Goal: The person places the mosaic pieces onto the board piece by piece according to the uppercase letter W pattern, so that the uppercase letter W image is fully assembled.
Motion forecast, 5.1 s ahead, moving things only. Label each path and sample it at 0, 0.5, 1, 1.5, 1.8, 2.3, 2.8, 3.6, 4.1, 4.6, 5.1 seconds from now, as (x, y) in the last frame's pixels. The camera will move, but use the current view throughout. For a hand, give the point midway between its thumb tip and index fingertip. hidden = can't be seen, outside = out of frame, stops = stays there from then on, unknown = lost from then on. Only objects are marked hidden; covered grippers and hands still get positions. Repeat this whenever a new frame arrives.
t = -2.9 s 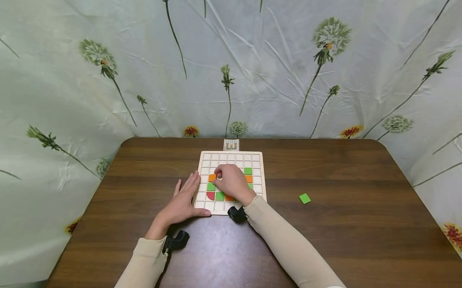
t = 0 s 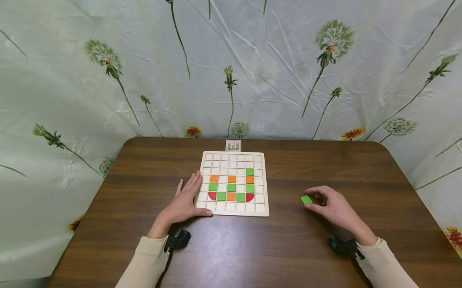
green square mosaic tile: (306, 200) (306, 200) (306, 201) (302, 196) (295, 193) (282, 189) (265, 187) (243, 180) (232, 175) (223, 173) (218, 170)
right hand: (304, 200) (308, 202) (307, 201) (304, 198) (297, 195) (284, 192) (265, 189) (243, 182) (232, 178) (222, 174) (217, 171)

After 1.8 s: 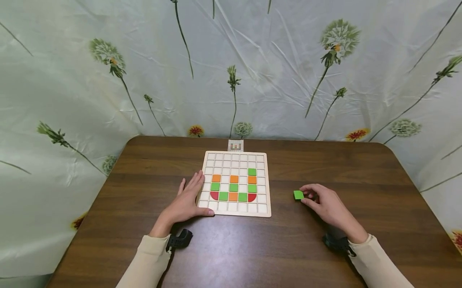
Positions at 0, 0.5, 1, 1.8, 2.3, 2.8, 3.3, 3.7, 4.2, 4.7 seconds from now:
green square mosaic tile: (298, 194) (285, 190) (267, 188) (246, 180) (235, 176) (226, 174) (221, 170) stops
right hand: (300, 196) (287, 193) (268, 190) (245, 183) (234, 178) (224, 174) (219, 171) stops

